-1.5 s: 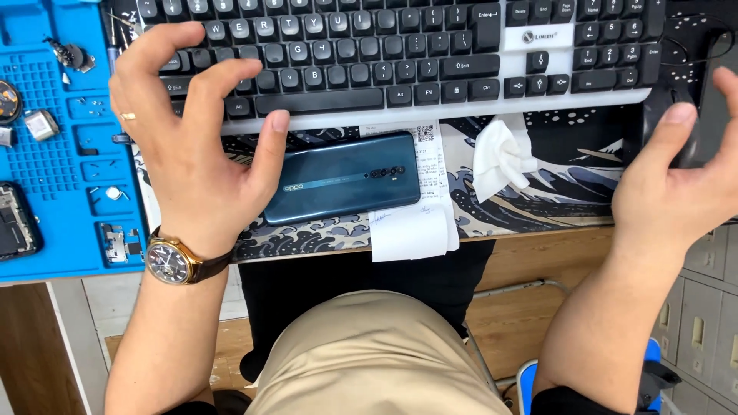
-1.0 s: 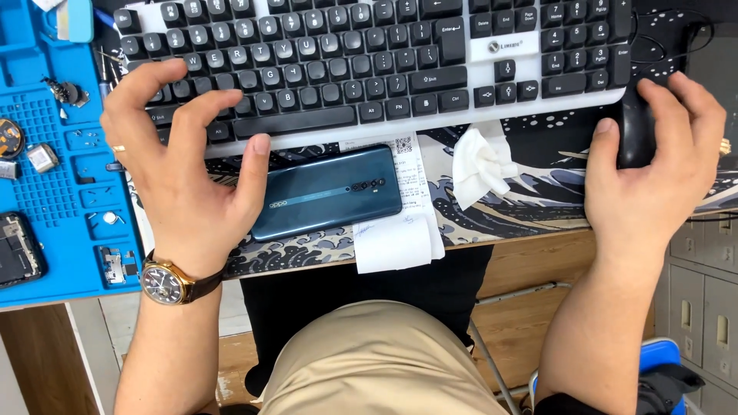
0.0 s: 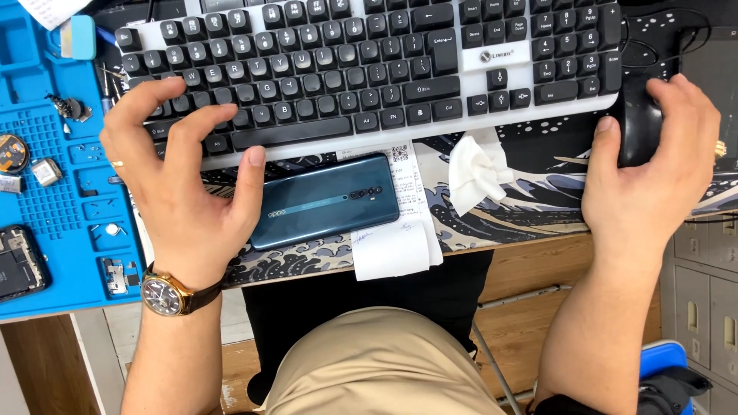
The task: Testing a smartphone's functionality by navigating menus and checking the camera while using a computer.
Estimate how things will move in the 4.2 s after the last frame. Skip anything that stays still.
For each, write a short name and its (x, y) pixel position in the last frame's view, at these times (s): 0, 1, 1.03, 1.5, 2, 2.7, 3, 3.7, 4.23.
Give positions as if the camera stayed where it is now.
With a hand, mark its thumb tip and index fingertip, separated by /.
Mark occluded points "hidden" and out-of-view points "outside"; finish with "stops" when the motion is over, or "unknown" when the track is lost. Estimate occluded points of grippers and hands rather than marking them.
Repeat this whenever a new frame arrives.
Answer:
black computer mouse: (640, 122) (626, 130) (626, 130) hidden hidden (623, 134) stops
left hand: (252, 143)/(229, 111) (255, 140)/(236, 112) (255, 139)/(236, 112) (255, 143)/(236, 117) (253, 144)/(237, 119) (245, 145)/(227, 117) (244, 147)/(227, 121) (270, 178)/(257, 158) (352, 242)/(321, 168)
right hand: (614, 124)/(655, 86) (589, 128)/(620, 83) (572, 130)/(601, 82) (567, 87)/(586, 60) (565, 101)/(598, 54) (594, 134)/(638, 97) (597, 134)/(634, 89) (607, 138)/(637, 95) (605, 143)/(633, 101)

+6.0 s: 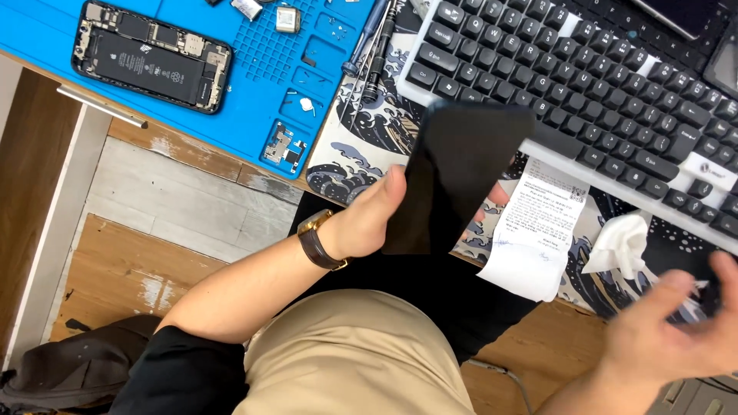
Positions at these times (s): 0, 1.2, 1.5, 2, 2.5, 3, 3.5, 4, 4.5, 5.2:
teal OPPO smartphone: (453, 179) (456, 174) (460, 169) (454, 183) (460, 177) (457, 177) (475, 173) (478, 176) (464, 169) (458, 166)
left hand: (398, 172)/(492, 183) (408, 137)/(496, 180) (405, 134)/(454, 123) (403, 145)/(475, 169) (405, 148)/(453, 130) (409, 147)/(457, 142) (411, 170)/(424, 133) (415, 154)/(468, 159) (415, 138)/(470, 142) (410, 135)/(467, 149)
right hand: (656, 270)/(687, 253) (507, 236)/(540, 172) (459, 254)/(466, 220) (411, 267)/(420, 213) (424, 294)/(440, 223) (457, 292)/(466, 227) (518, 281)/(524, 259) (495, 268)/(466, 274) (465, 277)/(461, 255) (490, 273)/(483, 255)

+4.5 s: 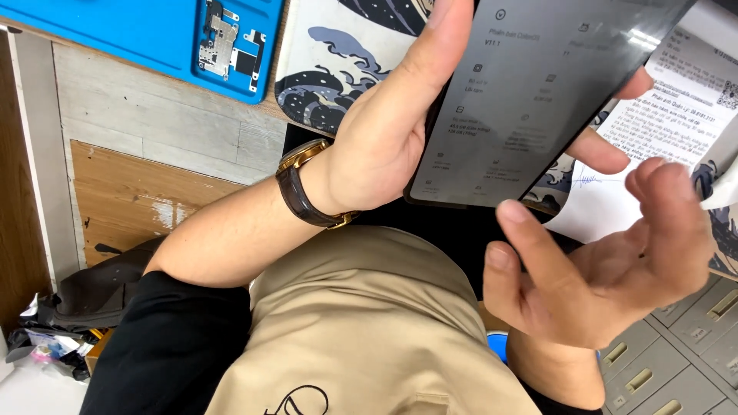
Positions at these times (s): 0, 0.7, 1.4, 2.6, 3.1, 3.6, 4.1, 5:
teal OPPO smartphone: (542, 71) (537, 69) (542, 76) (565, 70) (576, 61) (569, 48) (572, 52) (566, 123)
left hand: (454, 11)/(558, 11) (445, 5)/(558, 29) (456, 8)/(592, 6) (446, 74)/(475, 12) (447, 90)/(477, 22) (457, 69)/(496, 12) (483, 33)/(596, 116) (479, 42)/(564, 72)
right hand: (518, 243)/(513, 208) (559, 240)/(550, 211) (555, 237)/(519, 211) (558, 221)/(497, 221) (559, 234)/(498, 226) (544, 240)/(491, 235) (551, 236)/(497, 228) (609, 269)/outside

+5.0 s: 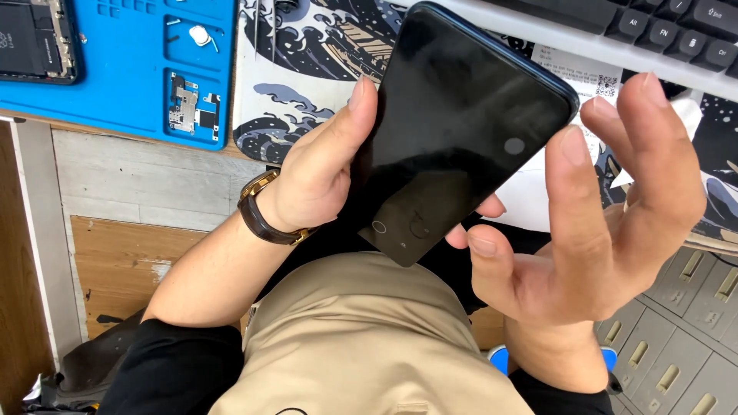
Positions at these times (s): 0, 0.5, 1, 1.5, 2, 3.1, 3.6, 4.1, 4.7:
teal OPPO smartphone: (453, 133) (456, 134) (459, 135) (455, 125) (455, 122) (453, 95) (455, 93) (455, 93) (439, 109)
left hand: (367, 84)/(447, 95) (377, 78)/(455, 132) (377, 82)/(445, 135) (369, 70)/(457, 138) (371, 73)/(450, 108) (376, 102)/(395, 50) (373, 88)/(403, 50) (368, 84)/(407, 53) (334, 99)/(424, 45)
right hand: (488, 236)/(564, 140) (513, 179)/(600, 84) (508, 179)/(592, 81) (498, 158)/(574, 55) (504, 158)/(579, 58) (441, 194)/(542, 70) (440, 188)/(539, 73) (430, 192)/(538, 73) (426, 202)/(523, 98)

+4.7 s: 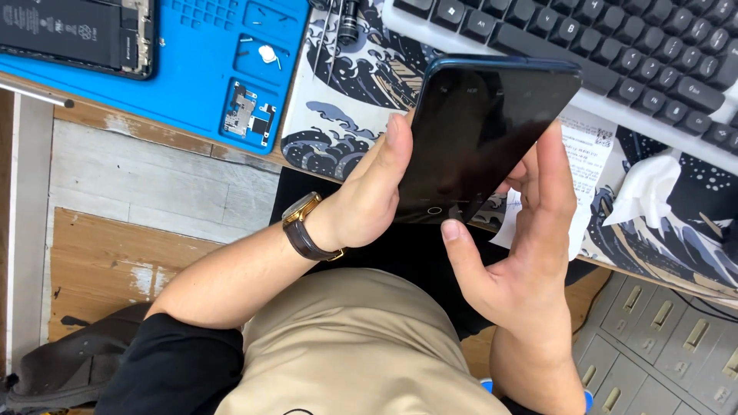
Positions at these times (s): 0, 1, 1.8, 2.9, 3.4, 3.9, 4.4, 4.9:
left hand: (397, 119)/(465, 85) (404, 114)/(457, 82) (396, 108)/(426, 79) (398, 108)/(422, 86) (397, 103)/(429, 83) (407, 103)/(473, 115) (404, 122)/(416, 92) (414, 112)/(425, 94)
right hand: (454, 219)/(553, 136) (456, 215)/(553, 139) (446, 214)/(544, 131) (443, 214)/(543, 130) (438, 214)/(541, 126) (672, 226)/(710, 168) (721, 220)/(707, 195) (714, 219)/(701, 194)

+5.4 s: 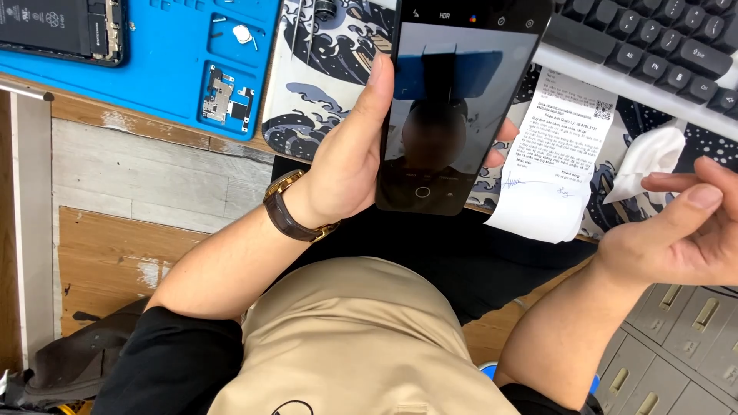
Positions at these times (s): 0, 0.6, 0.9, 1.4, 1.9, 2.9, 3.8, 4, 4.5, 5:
teal OPPO smartphone: (455, 98) (450, 96) (447, 100) (450, 104) (452, 107) (445, 92) (446, 103) (444, 103) (445, 86) (444, 45)
left hand: (375, 67)/(412, 41) (369, 49)/(428, 13) (370, 57)/(407, 13) (377, 64)/(418, 22) (376, 63)/(424, 23) (383, 56)/(475, 87) (376, 48)/(497, 68) (374, 49)/(496, 68) (375, 48)/(488, 66) (404, 42)/(468, 1)
right hand: (711, 190)/(702, 166) (610, 238)/(605, 210) (451, 248)/(439, 229) (428, 241)/(418, 221) (429, 243)/(419, 221) (429, 256)/(423, 227) (430, 246)/(422, 219) (408, 245)/(398, 217) (717, 247)/(695, 232) outside

